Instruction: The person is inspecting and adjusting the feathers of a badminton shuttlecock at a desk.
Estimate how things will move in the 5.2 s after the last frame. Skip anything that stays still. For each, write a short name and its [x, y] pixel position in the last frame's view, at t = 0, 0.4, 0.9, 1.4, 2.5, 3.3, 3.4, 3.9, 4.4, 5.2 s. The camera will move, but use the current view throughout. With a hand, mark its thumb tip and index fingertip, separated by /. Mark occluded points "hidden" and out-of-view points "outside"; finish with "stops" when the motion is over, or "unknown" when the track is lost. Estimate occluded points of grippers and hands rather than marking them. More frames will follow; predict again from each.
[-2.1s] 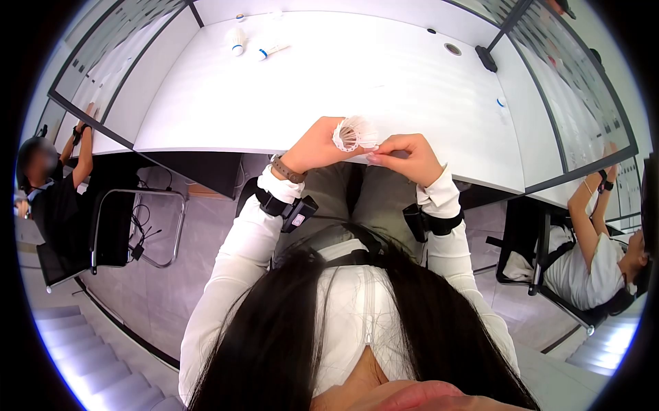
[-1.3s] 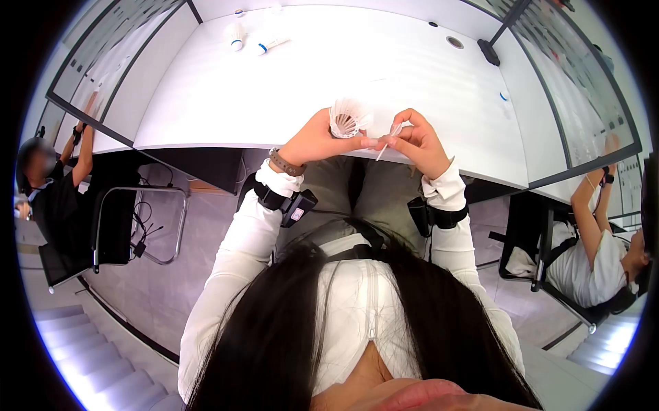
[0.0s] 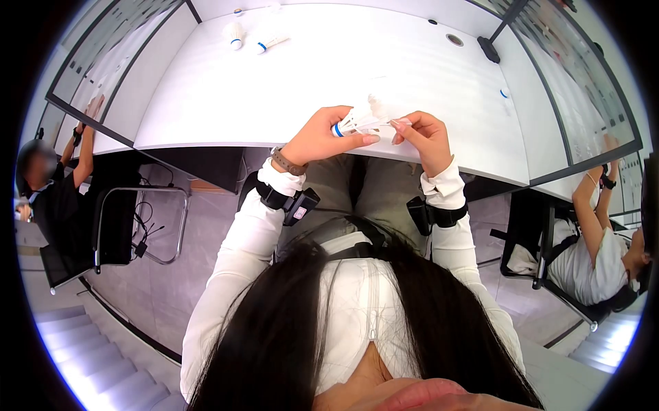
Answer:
white shuttlecock with blue band: [358, 119] [358, 121] [362, 126] [369, 126] [363, 139] [353, 141] stops
single white feather: [387, 122] [388, 125] [388, 123] [388, 124] [386, 131] [374, 135] [368, 138] [366, 141] [364, 146] [365, 135]
left hand: [372, 142]/[371, 129] [371, 145]/[370, 130] [373, 150]/[381, 111] [357, 107]/[373, 114] [353, 122]/[353, 135] [347, 103]/[356, 135] [345, 99]/[357, 133] [351, 100]/[352, 137] stops
right hand: [398, 126]/[397, 127] [398, 125]/[401, 131] [398, 125]/[397, 131] [396, 127]/[398, 136] [396, 136]/[398, 140] [383, 144]/[384, 142] [376, 147]/[379, 145] [377, 149]/[382, 148] [369, 154]/[377, 160] [374, 143]/[373, 147]

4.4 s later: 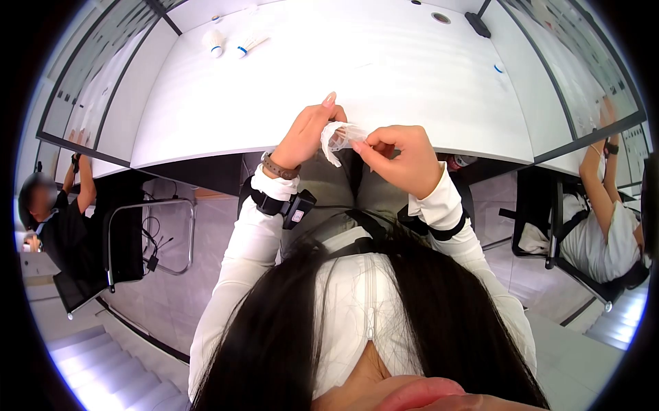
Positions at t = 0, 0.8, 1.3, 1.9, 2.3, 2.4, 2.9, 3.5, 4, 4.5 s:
single white feather: [352, 141] [352, 129] [352, 126] [352, 124] hidden hidden hidden hidden hidden hidden
left hand: [334, 96]/[340, 134] [334, 96]/[342, 131] [333, 96]/[343, 130] [333, 97]/[344, 129] [320, 89]/[341, 127] [318, 89]/[341, 125] [316, 89]/[341, 121] [316, 86]/[333, 127] [321, 88]/[331, 131] [321, 88]/[332, 131]
right hand: [358, 148]/[368, 153] [362, 136]/[363, 140] [360, 134]/[362, 136] [360, 132]/[361, 135] [360, 137]/[358, 124] [359, 137]/[357, 125] [361, 137]/[353, 124] [366, 135]/[357, 126] [368, 144]/[355, 128] [371, 148]/[356, 129]

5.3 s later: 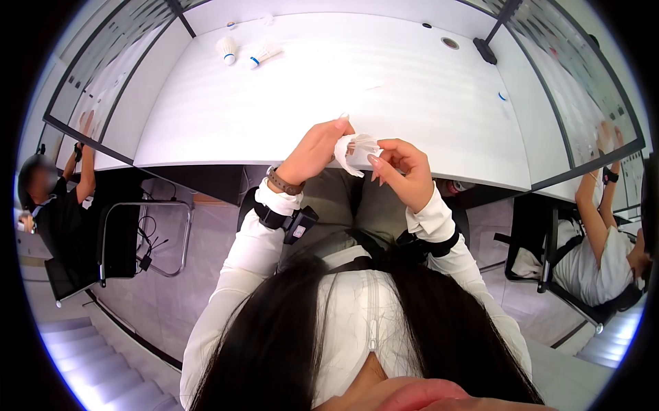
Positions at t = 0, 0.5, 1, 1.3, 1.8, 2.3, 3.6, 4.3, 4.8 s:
white shuttlecock with blue band: [354, 152] [359, 161] [358, 158] [356, 152] [367, 149] [373, 133] [373, 134] [364, 143] [365, 142]
left hand: [344, 119]/[349, 149] [362, 138]/[353, 151] [354, 128]/[351, 150] [344, 118]/[351, 149] [349, 116]/[358, 141] [353, 123]/[360, 136] [349, 122]/[360, 130] stops
right hand: [374, 163]/[372, 147] [373, 160]/[368, 148] [382, 150]/[372, 147] [373, 154]/[368, 151] [374, 143]/[379, 147] [381, 131]/[379, 133] [385, 133]/[388, 138] [375, 138]/[381, 145] [373, 138]/[379, 144]

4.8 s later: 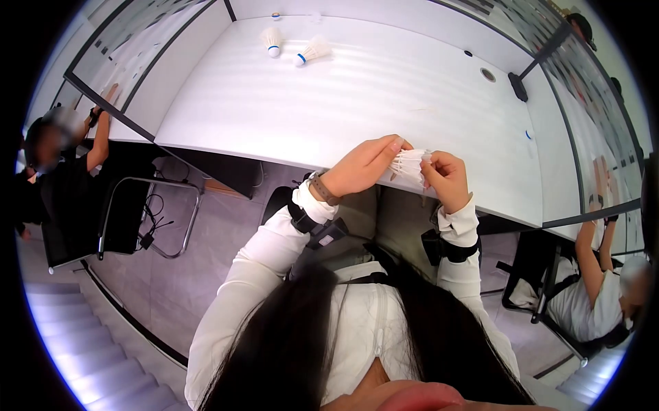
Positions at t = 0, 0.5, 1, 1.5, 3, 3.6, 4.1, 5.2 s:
white shuttlecock with blue band: [410, 164] [408, 165] [408, 164] [407, 179] [409, 175] stops
left hand: [399, 142]/[409, 154] [399, 141]/[406, 154] [397, 139]/[405, 153] [404, 155]/[410, 164] [409, 197]/[397, 180] [410, 194]/[398, 178] [404, 192]/[402, 173] [406, 192]/[405, 176]
right hand: [417, 162]/[421, 168] [418, 164]/[420, 170] [419, 163]/[421, 170] [415, 177]/[413, 180] [419, 173]/[422, 182] [422, 169]/[417, 173] [426, 168]/[424, 177] [428, 167]/[436, 181]

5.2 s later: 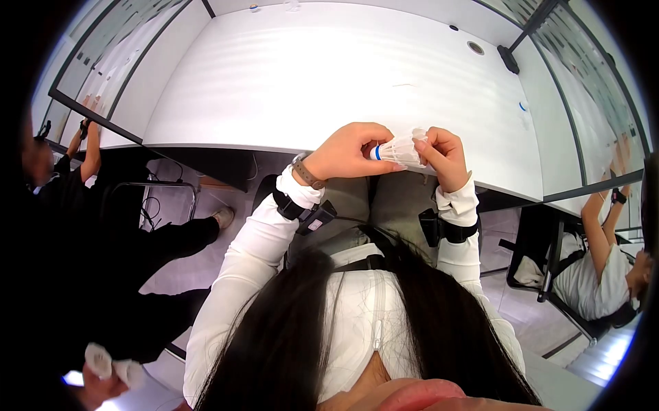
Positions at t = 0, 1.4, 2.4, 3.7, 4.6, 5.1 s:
white shuttlecock with blue band: [401, 150] [398, 148] [393, 131] [371, 116] [350, 104] [353, 105]
single white feather: [405, 84] [405, 84] [416, 109] [407, 132] [399, 124] [401, 127]
left hand: [394, 169]/[392, 152] [397, 173]/[383, 158] [395, 156]/[394, 142] [391, 130]/[390, 125] [379, 113]/[374, 126] [382, 115]/[378, 128]
right hand: [416, 141]/[426, 155] [394, 116]/[406, 89] [415, 112]/[415, 97] [419, 127]/[407, 118] [414, 177]/[428, 183] [413, 178]/[426, 183]

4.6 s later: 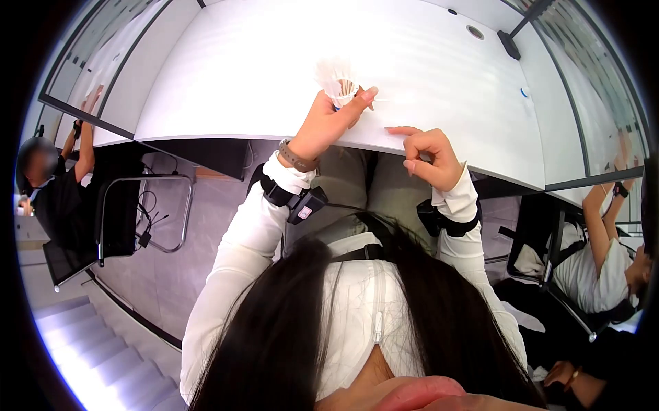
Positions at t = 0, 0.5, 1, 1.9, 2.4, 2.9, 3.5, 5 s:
white shuttlecock with blue band: [339, 84] [342, 85] [344, 86] [360, 101] [358, 98] [352, 97] [362, 101] [369, 111]
single white feather: [389, 102] [392, 105] [393, 107] [410, 122] [407, 125] [408, 121] [395, 128] [407, 128]
left hand: [370, 93]/[365, 107] [374, 95]/[370, 109] [375, 97]/[371, 109] [385, 117]/[379, 118] [385, 117]/[377, 119] [384, 115]/[376, 118] [387, 121]/[380, 121] [390, 131]/[387, 119]
right hand: [409, 161]/[424, 167] [408, 162]/[422, 167] [410, 161]/[422, 167] [408, 122]/[410, 134] [407, 118]/[406, 130] [429, 112]/[430, 132] [402, 127]/[401, 136] [403, 124]/[399, 137]

